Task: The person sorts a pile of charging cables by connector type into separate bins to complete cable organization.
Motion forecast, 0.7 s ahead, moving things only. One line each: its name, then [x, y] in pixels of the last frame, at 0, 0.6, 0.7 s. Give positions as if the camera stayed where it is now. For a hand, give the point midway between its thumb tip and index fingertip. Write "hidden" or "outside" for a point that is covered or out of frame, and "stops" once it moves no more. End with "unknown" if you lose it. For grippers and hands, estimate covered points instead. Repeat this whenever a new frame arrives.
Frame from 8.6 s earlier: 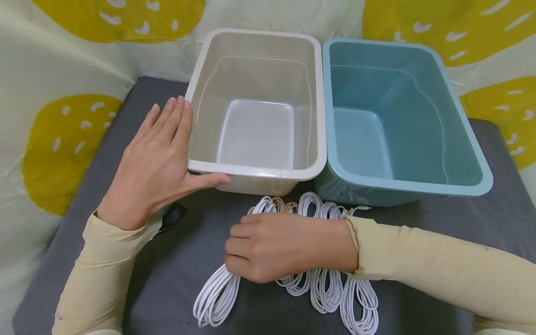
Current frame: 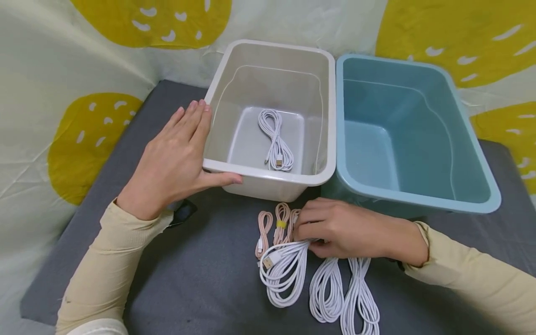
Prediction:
coiled white USB cable: [293, 255] [289, 243] [289, 239]

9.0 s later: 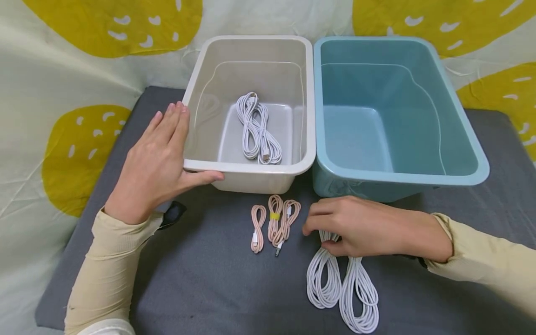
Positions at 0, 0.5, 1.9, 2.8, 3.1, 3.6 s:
coiled white USB cable: [326, 254] [324, 250] [314, 251] [288, 238] [291, 222] [302, 190]
right hand: [320, 242] [328, 244] [322, 245] [304, 239] [301, 226] [304, 184]

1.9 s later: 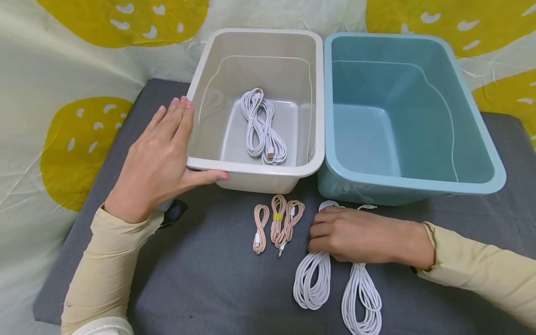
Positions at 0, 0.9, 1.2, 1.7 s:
coiled white USB cable: [319, 255] [295, 243] [299, 227] [313, 194]
right hand: [327, 248] [310, 244] [308, 231] [313, 187]

